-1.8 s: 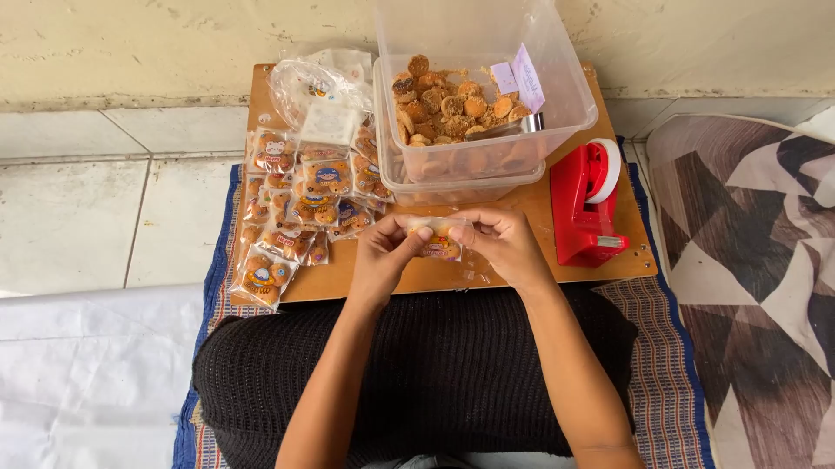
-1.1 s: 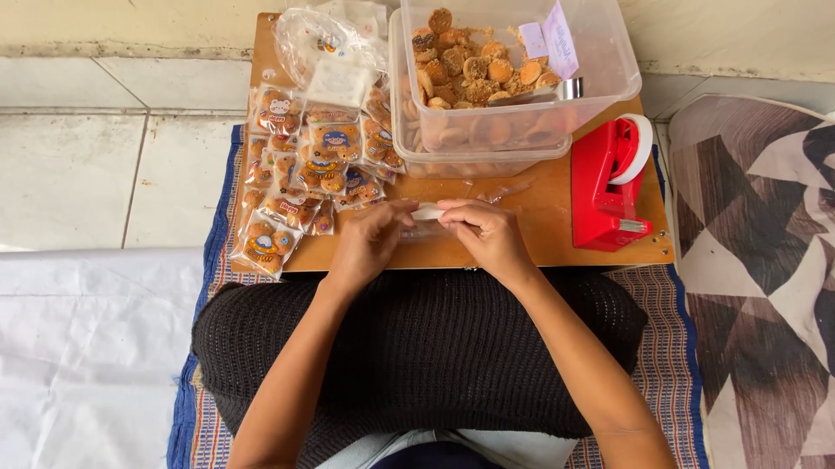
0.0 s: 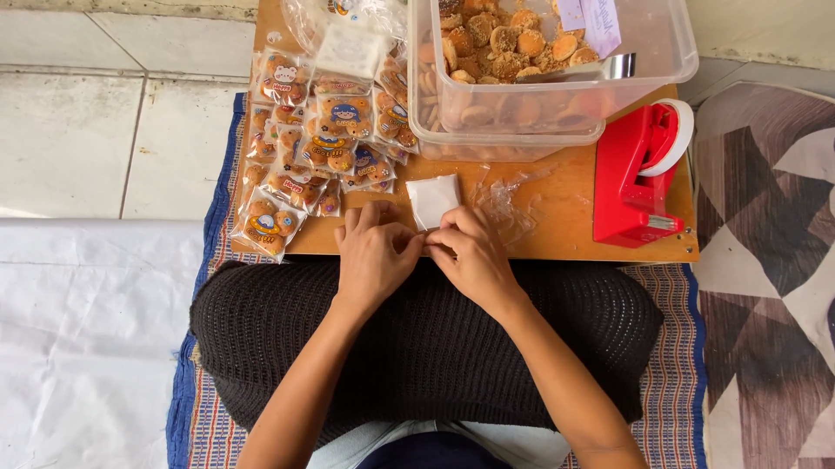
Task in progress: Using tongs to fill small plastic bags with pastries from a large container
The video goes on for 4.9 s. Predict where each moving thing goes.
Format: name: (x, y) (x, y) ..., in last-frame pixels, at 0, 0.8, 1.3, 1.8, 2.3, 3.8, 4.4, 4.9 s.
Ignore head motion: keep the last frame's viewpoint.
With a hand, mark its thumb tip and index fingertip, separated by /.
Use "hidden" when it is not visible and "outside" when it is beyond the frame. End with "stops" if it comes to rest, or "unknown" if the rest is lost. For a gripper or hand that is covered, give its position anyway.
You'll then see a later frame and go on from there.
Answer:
clear adhesive backing strip: hidden hidden (446, 239) (529, 219) hidden hidden hidden hidden
left hand: (421, 241)/(412, 245) (415, 234)/(409, 248) (410, 234)/(406, 248) (412, 232)/(406, 244) (410, 233)/(423, 225) (424, 219)/(425, 216) (420, 216)/(422, 202) (426, 216)/(440, 198)
right hand: (429, 245)/(430, 244) (414, 238)/(421, 242) (461, 243)/(468, 244) (539, 227)/(538, 225) (477, 235)/(461, 233) (468, 217)/(473, 202) (467, 215)/(460, 208) (461, 209)/(450, 198)

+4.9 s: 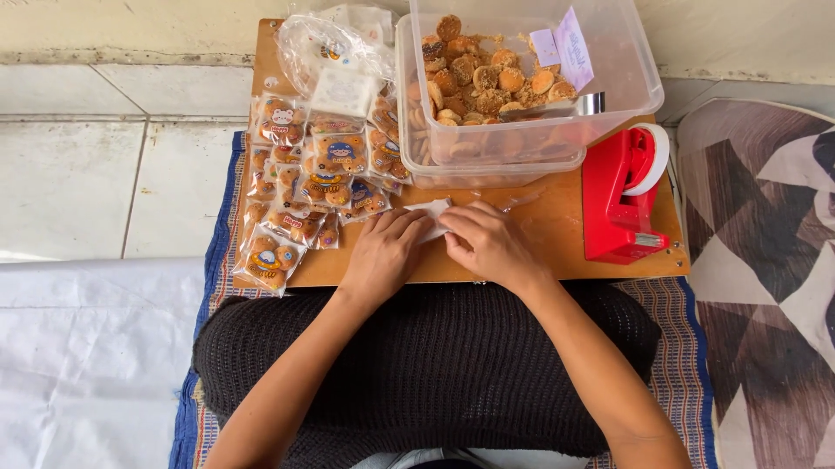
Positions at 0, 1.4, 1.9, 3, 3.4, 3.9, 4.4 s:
small pastry-filled bag with white back: (428, 219) (357, 218) (298, 147) (263, 102) stops
left hand: (415, 239)/(428, 222) (366, 209)/(347, 191) (302, 141)/(290, 140) (291, 63)/(293, 62) (294, 44)/(297, 42) (289, 56)/(291, 52) (297, 73)/(300, 67)
right hand: (449, 231)/(437, 221) (381, 257)/(387, 221) (337, 172)/(323, 156) (319, 158)/(315, 150) (297, 143)/(304, 132) (310, 87)/(308, 84) (322, 79)/(324, 91)

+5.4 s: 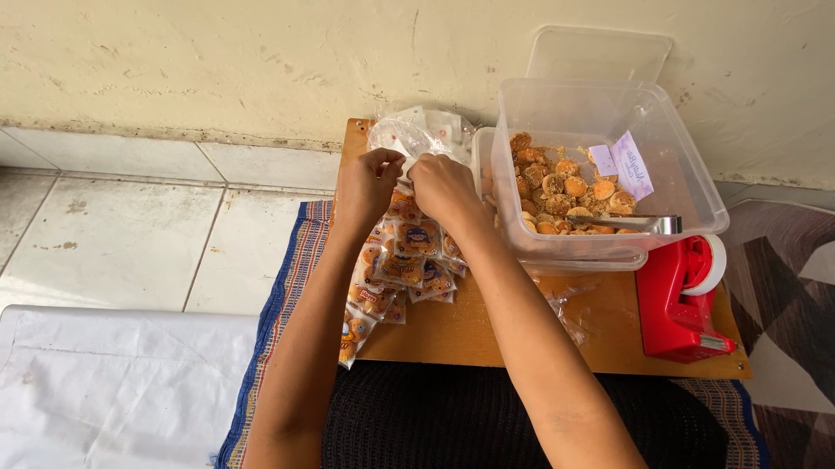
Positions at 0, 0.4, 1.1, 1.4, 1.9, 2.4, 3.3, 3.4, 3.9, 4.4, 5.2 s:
left hand: (399, 166)/(402, 160) (399, 167)/(403, 161) (408, 164)/(408, 156) (401, 182)/(406, 167) (397, 188)/(403, 169) (393, 189)/(394, 157) (402, 185)/(408, 162) (400, 185)/(407, 161) (402, 182)/(402, 163) (397, 189)/(401, 166) (392, 183)/(396, 158)

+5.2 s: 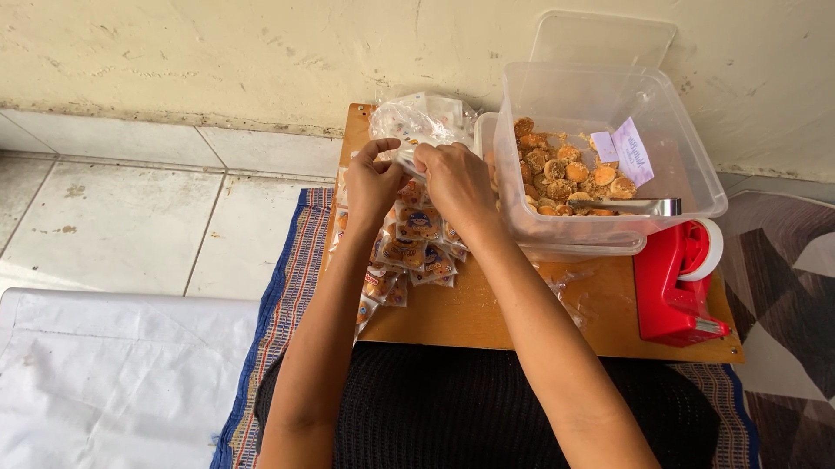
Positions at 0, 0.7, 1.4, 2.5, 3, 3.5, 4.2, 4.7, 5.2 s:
small white bag with blue cartoon print: hidden hidden hidden (432, 137) (425, 121) (423, 110) hidden hidden hidden
left hand: (395, 169)/(400, 144) (403, 168)/(403, 150) (410, 165)/(408, 153) (397, 173)/(400, 157) (396, 189)/(384, 147) (371, 148)/(352, 108) (395, 158)/(399, 163) (402, 163)/(400, 163) (400, 163)/(402, 166)
right hand: (431, 163)/(427, 173) (431, 173)/(435, 182) (428, 173)/(427, 181) (460, 128)/(456, 136) (452, 102)/(447, 101) (450, 96)/(447, 84) (421, 182)/(416, 181) (424, 175)/(419, 163) (424, 179)/(419, 176)

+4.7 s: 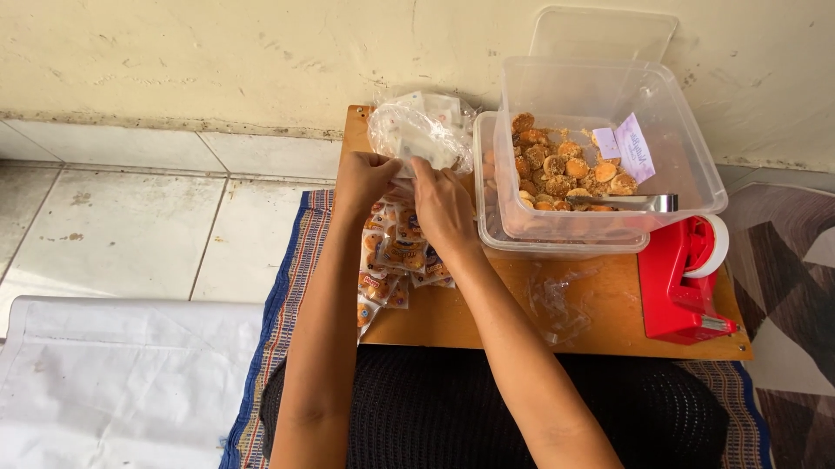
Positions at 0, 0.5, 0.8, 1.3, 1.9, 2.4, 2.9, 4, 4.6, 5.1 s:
small white bag with red cat print: hidden hidden (408, 151) (411, 148) (417, 159) (477, 94) (476, 106) (518, 279) (511, 292) (532, 306)
left hand: (398, 167)/(397, 166) (395, 167)/(398, 170) (409, 168)/(406, 172) (417, 164)/(409, 172) (395, 166)/(395, 171) (383, 175)/(382, 162) (374, 155)/(374, 161) (501, 292)/(478, 270) (507, 295)/(500, 288) (530, 303)/(519, 310)
right hand: (420, 179)/(414, 167) (420, 182)/(415, 179) (411, 163)/(414, 157) (420, 155)/(415, 149) (439, 145)/(434, 142) (490, 90)/(474, 89) (496, 98)/(479, 101) (527, 296)/(528, 298) (534, 316)/(538, 309) (583, 294)/(576, 287)

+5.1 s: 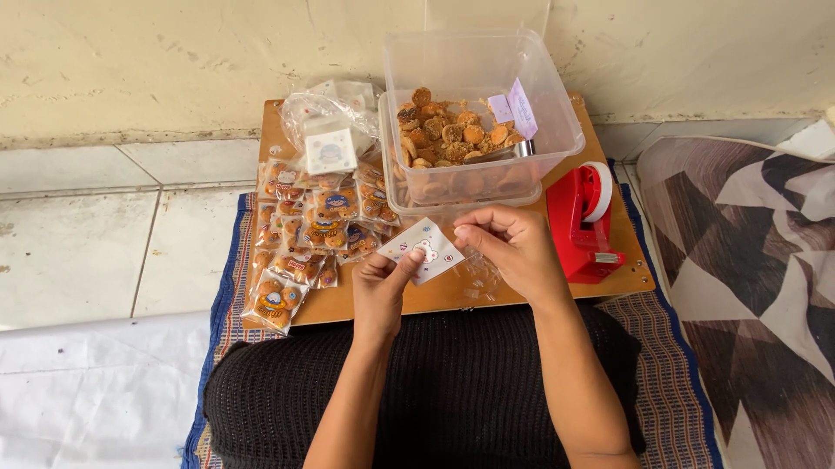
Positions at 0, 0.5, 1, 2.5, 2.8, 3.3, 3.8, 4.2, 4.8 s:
small white bag with red cat print: (421, 250) (409, 244) (407, 251) (408, 246) (408, 246) (410, 246) (416, 238) (412, 234) (414, 249)
metal tongs: (502, 155) (502, 155) hidden (491, 115) (489, 116) (485, 118) (494, 105) (509, 126) (489, 188)
small round golden pastry: hidden hidden hidden hidden hidden hidden (469, 112) (469, 133) (449, 198)
left hand: (424, 250)/(419, 260) (402, 247)/(404, 251) (393, 256)/(393, 270) (394, 250)/(399, 253) (396, 251)/(401, 250) (397, 252)/(400, 251) (401, 245)/(407, 246) (399, 238)/(405, 238) (411, 256)/(410, 250)
right hand: (458, 230)/(453, 225) (469, 199)/(464, 194) (478, 151)/(518, 165) (529, 111)/(536, 115) (500, 117)/(502, 125) (529, 114)/(527, 121) (516, 99)/(516, 117) (543, 119)/(527, 119) (521, 178)/(514, 206)

